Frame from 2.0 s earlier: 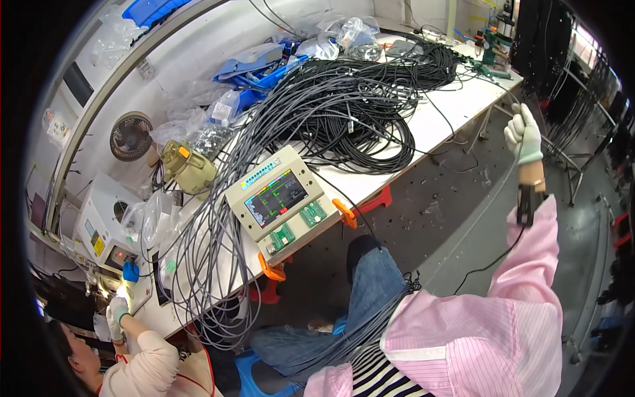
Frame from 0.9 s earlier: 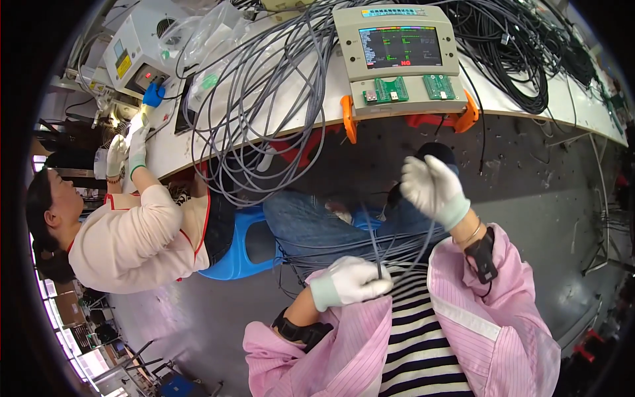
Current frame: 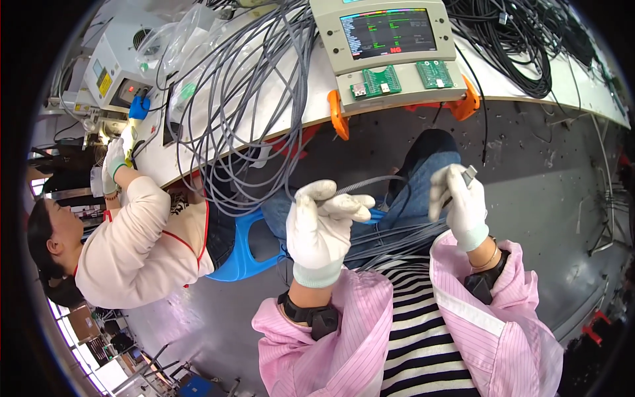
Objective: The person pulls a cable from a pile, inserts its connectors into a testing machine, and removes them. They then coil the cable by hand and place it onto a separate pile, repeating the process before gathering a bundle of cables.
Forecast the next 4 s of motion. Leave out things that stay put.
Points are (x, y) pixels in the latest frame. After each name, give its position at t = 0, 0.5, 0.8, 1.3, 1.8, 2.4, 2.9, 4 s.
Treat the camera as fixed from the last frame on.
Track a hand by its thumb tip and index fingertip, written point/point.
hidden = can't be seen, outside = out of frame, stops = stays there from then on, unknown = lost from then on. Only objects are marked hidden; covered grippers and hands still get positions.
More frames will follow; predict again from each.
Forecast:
gray braided USB cable: (389, 179) (429, 164) (393, 176) (394, 155) (396, 173) (414, 180) (420, 177) (417, 185)
left hand: (300, 196)/(330, 181) (324, 249)/(339, 254) (317, 230)/(312, 218) (400, 176)/(393, 167) (387, 144)/(386, 136) (359, 118)/(378, 140) (357, 112)/(375, 131) (344, 102)/(375, 109)
right hand: (446, 170)/(428, 175) (439, 164)/(420, 173) (399, 190)/(396, 189) (393, 179)/(396, 152) (393, 170)/(394, 165) (459, 114)/(442, 109) (445, 103)/(436, 120) (454, 89)/(428, 105)

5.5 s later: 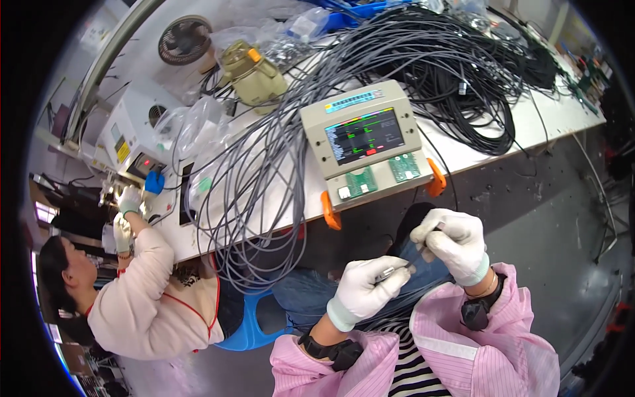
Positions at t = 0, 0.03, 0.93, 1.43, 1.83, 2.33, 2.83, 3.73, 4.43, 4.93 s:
gray braided USB cable: (407, 270) (406, 270) (419, 331) (421, 308) (403, 294) (465, 252) (406, 85) hidden hidden hidden
bundle of gray USB cables: (392, 313) (392, 313) (392, 313) (392, 313) (392, 313) (392, 313) (392, 313) (392, 313) (392, 313) (454, 287)
left hand: (399, 269)/(404, 264) (399, 268)/(404, 264) (380, 270)/(370, 227) (386, 267)/(366, 210) (397, 271)/(375, 214) (307, 311)/(310, 301) (188, 168)/(192, 171) (191, 165)/(171, 144) (368, 300)/(365, 282) (407, 308)/(411, 302)
right hand: (425, 236)/(416, 241) (425, 235)/(416, 242) (434, 243)/(422, 247) (396, 265)/(387, 248) (402, 288)/(387, 281) (598, 184)/(595, 172) (541, 65)/(536, 65) (569, 97)/(557, 93) (453, 262)/(443, 271) (524, 230)/(520, 228)

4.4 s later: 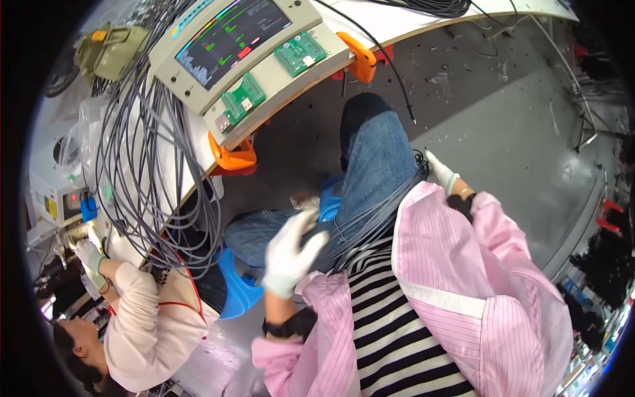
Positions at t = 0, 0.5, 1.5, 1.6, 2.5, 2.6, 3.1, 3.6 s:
bundle of gray USB cables: (372, 220) (429, 188) (315, 192) (318, 190) (311, 194) (312, 196) (307, 203) (305, 198)
left hand: (323, 237)/(314, 214) (377, 227)/(380, 216) (336, 238)/(355, 224) (336, 232)/(353, 215) (319, 228)/(339, 212) (318, 232)/(335, 209) (332, 228)/(318, 190) (333, 221)/(317, 184)
right hand: (421, 155)/(412, 167) (502, 114)/(496, 111) (324, 201)/(312, 185) (329, 194)/(319, 183) (334, 217)/(341, 203) (335, 212)/(343, 196) (347, 220)/(354, 197) (334, 224)/(320, 199)

